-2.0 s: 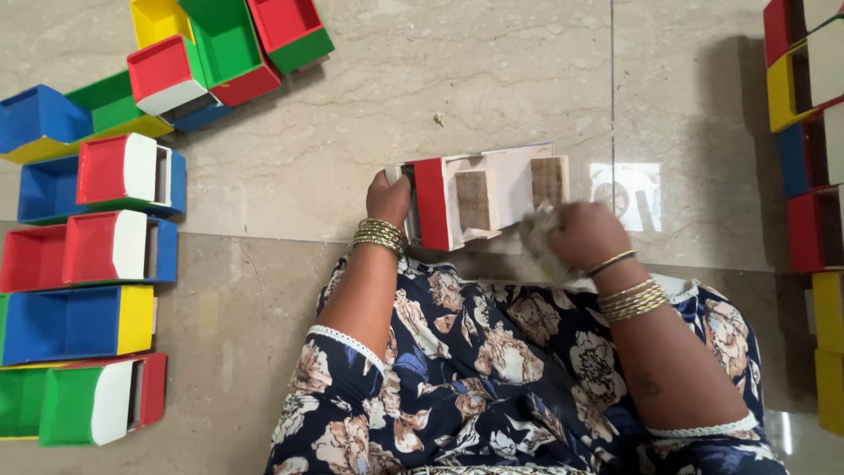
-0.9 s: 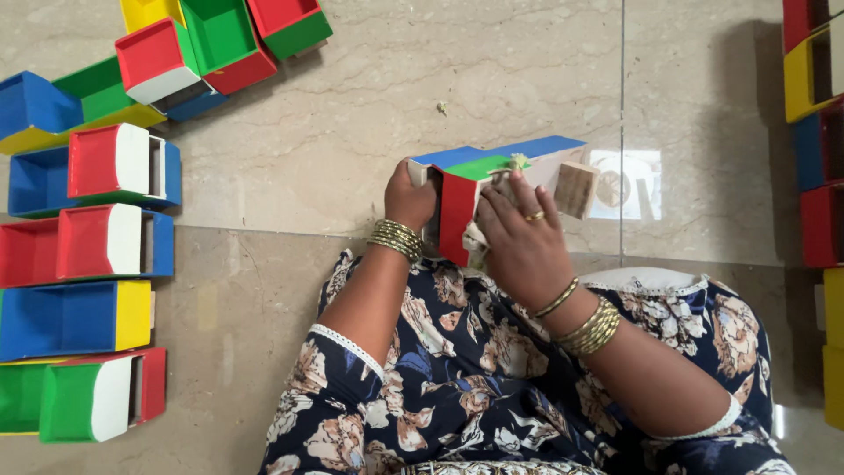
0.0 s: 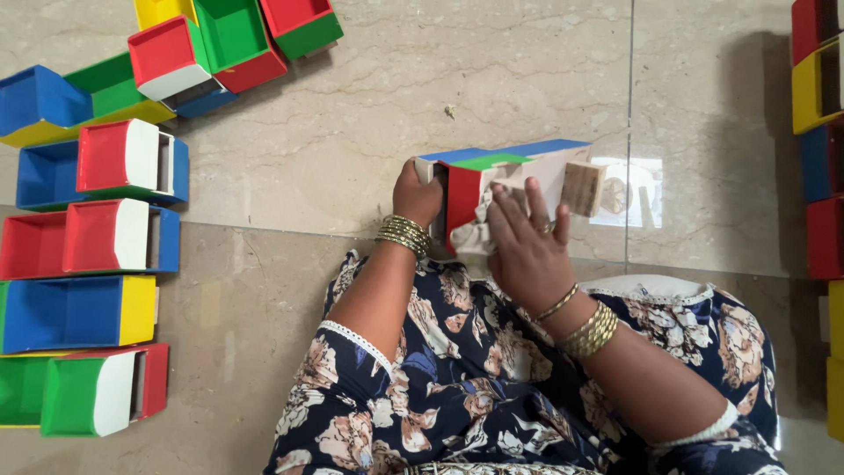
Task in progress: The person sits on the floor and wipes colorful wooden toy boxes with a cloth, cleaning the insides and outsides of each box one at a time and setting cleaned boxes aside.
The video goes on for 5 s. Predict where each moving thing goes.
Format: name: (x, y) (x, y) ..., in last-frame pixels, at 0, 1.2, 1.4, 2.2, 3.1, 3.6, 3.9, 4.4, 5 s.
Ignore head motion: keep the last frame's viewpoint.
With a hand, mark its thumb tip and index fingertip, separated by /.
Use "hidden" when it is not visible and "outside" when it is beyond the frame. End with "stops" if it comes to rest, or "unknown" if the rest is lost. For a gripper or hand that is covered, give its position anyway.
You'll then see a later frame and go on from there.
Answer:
wooden toy truck with green roof and blue sides: (494, 189) (502, 189) (494, 193) (503, 196) (502, 195) (499, 188) (495, 180) (498, 202) (502, 205)
off-white cleaning cloth: (477, 224) (495, 308) (557, 211) (589, 206) (521, 241) (542, 212) (534, 207) (648, 158) (624, 180)
left hand: (441, 170)/(431, 159) (432, 172)/(423, 160) (435, 174)/(427, 158) (436, 173)/(429, 160) (430, 164)/(418, 160) (424, 166)/(414, 164) (422, 167)/(423, 174) (425, 175)/(421, 160) (429, 179)/(424, 159)
right hand: (498, 234)/(492, 198) (512, 298)/(481, 262) (575, 229)/(591, 199) (597, 188)/(598, 190) (508, 254)/(507, 226) (534, 233)/(534, 194) (538, 229)/(533, 185) (631, 179)/(638, 163) (617, 194)/(629, 170)

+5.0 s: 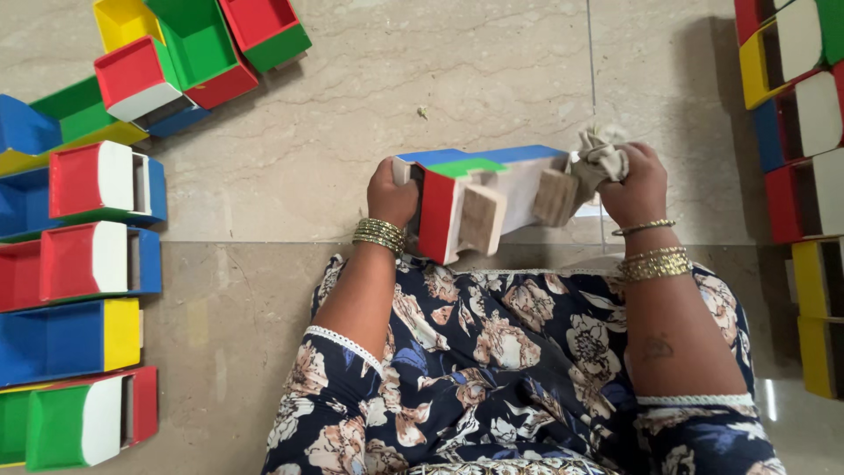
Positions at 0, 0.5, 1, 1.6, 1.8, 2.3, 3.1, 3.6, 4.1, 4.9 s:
wooden toy truck with green roof and blue sides: (481, 198) (491, 211) (492, 203) (485, 207) (465, 190) (460, 178) (466, 188) (489, 188) (475, 183) (479, 194)
off-white cleaning cloth: (596, 164) (587, 178) (494, 205) (556, 184) (554, 185) (543, 194) (482, 167) (512, 196) (455, 207) (447, 216)
left hand: (408, 178)/(402, 160) (436, 188)/(431, 171) (459, 207)/(450, 186) (440, 188)/(427, 168) (413, 169)/(374, 142) (432, 181)/(371, 129) (441, 175)/(413, 135) (442, 181)/(429, 181) (425, 167)/(418, 163) (424, 172)/(415, 170)
right hand: (592, 177)/(600, 154) (584, 183)/(591, 170) (466, 229)/(463, 190) (571, 148)/(566, 154) (565, 152)/(560, 157) (555, 156)/(553, 163) (488, 201)/(488, 183) (505, 185)/(514, 187) (469, 218)/(468, 208) (449, 250)/(439, 230)

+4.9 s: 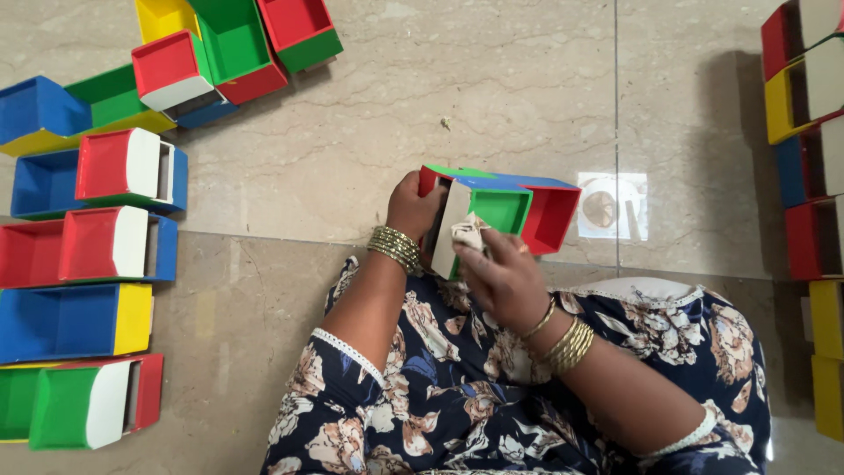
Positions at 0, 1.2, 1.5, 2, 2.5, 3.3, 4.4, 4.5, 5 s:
wooden toy truck with green roof and blue sides: (498, 214) (497, 215) (497, 214) (486, 223) (505, 231) (483, 201) (488, 201) stops
off-white cleaning cloth: (470, 235) (491, 274) (475, 258) (543, 214) (511, 186) (580, 163) (528, 177) (535, 179) (546, 188)
left hand: (446, 188)/(436, 185) (441, 186)/(435, 182) (448, 187)/(440, 180) (477, 209)/(464, 184) (480, 228)/(468, 198) (427, 177)/(420, 189) (429, 186)/(425, 193) (433, 187)/(430, 194) (441, 190)/(438, 193)
right hand: (468, 269)/(460, 248) (504, 269)/(504, 259) (478, 280)/(475, 272) (561, 212)/(568, 154) (511, 204)/(503, 174) (582, 165)/(604, 151) (500, 213)/(498, 187) (505, 210)/(502, 184) (528, 207)/(537, 192)

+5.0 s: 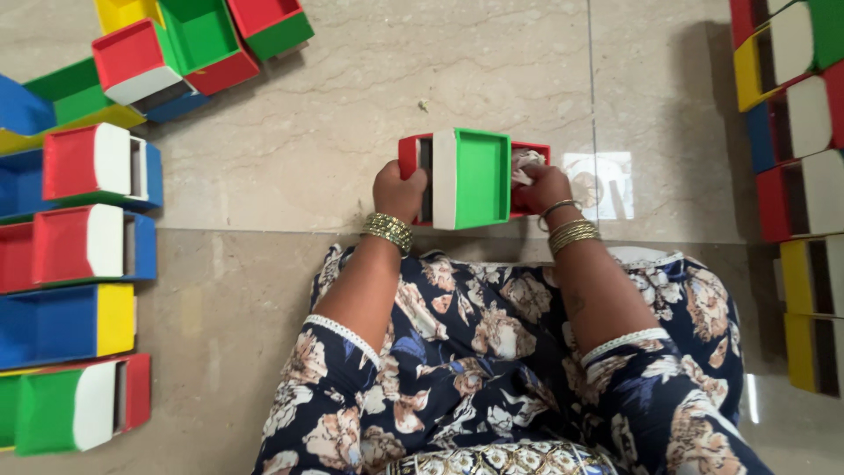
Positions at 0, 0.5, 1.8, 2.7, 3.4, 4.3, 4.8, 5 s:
wooden toy truck with green roof and blue sides: (475, 179) (475, 191) (457, 162) (484, 176) (469, 163) (449, 173) (464, 176) (461, 176)
off-white cleaning cloth: (526, 166) (520, 180) (475, 165) (546, 136) (541, 133) (481, 178) (470, 181) (464, 187)
left hand: (422, 172)/(419, 175) (419, 177)/(420, 175) (414, 168)/(385, 138) (451, 216)/(448, 164) (475, 208)/(448, 181) (413, 146)/(398, 155) (440, 167)/(430, 164) (439, 165)/(431, 159)
right hand: (510, 186)/(518, 171) (506, 207)/(508, 186) (463, 209)/(468, 184) (531, 171)/(543, 155) (545, 150)/(558, 127) (474, 219)/(472, 208) (471, 204)/(466, 185) (474, 201)/(464, 174)

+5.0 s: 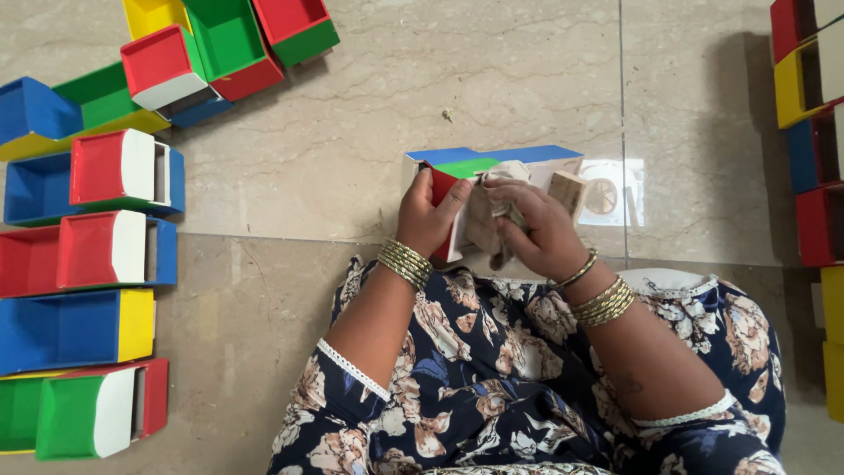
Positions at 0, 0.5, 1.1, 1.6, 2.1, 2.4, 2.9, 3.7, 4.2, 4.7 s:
wooden toy truck with green roof and blue sides: (488, 195) (502, 192) (502, 192) (506, 191) (517, 195) (516, 193) (507, 188) (511, 192) (509, 198) (505, 200)
off-white cleaning cloth: (493, 208) (511, 210) (516, 219) (486, 197) (514, 248) (605, 236) (503, 202) (585, 219) (520, 224) (552, 199)
left hand: (466, 183)/(457, 176) (485, 196)/(471, 185) (480, 190)/(465, 186) (460, 179)/(459, 178) (477, 187)/(477, 181) (472, 178)/(476, 174) (453, 171)/(460, 177) (465, 176)/(464, 174) (465, 176)/(461, 167) (460, 171)/(469, 163)
right hand: (503, 223)/(494, 195) (529, 235)/(528, 209) (538, 223)/(540, 209) (480, 251)/(474, 226) (544, 285)/(528, 278) (611, 244)/(645, 221) (493, 259)/(475, 220) (629, 201)/(645, 187) (510, 246)/(507, 218) (550, 221)/(562, 189)

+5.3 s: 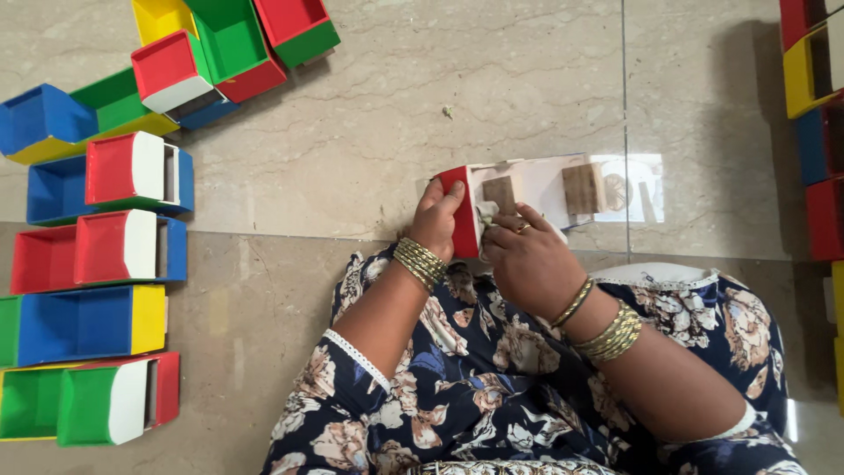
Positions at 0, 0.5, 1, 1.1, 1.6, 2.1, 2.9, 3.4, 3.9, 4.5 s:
wooden toy truck with green roof and blue sides: (521, 203) (501, 199) (500, 198) (496, 195) (492, 202) (496, 193) (503, 179) (501, 191) (482, 190) (503, 181)
off-white cleaning cloth: (491, 215) (572, 190) (532, 220) (541, 239) (545, 171) (525, 241) (591, 213) (545, 221) (513, 217) hidden
left hand: (459, 183)/(465, 172) (452, 174)/(453, 166) (439, 167)/(444, 163) (437, 167)/(442, 163) (446, 174)/(446, 167) (442, 167)/(440, 163) (455, 179)/(449, 166) (480, 205)/(474, 167) (457, 173)/(445, 195) (480, 194)/(463, 168)
right hand: (499, 264)/(487, 255) (596, 194)/(578, 189) (543, 246)/(543, 235) (557, 263)/(556, 253) (534, 206)/(535, 192) (543, 237)/(548, 228) (598, 209)/(613, 193) (560, 208)/(548, 180) (520, 224)/(531, 214) (503, 221)/(493, 202)

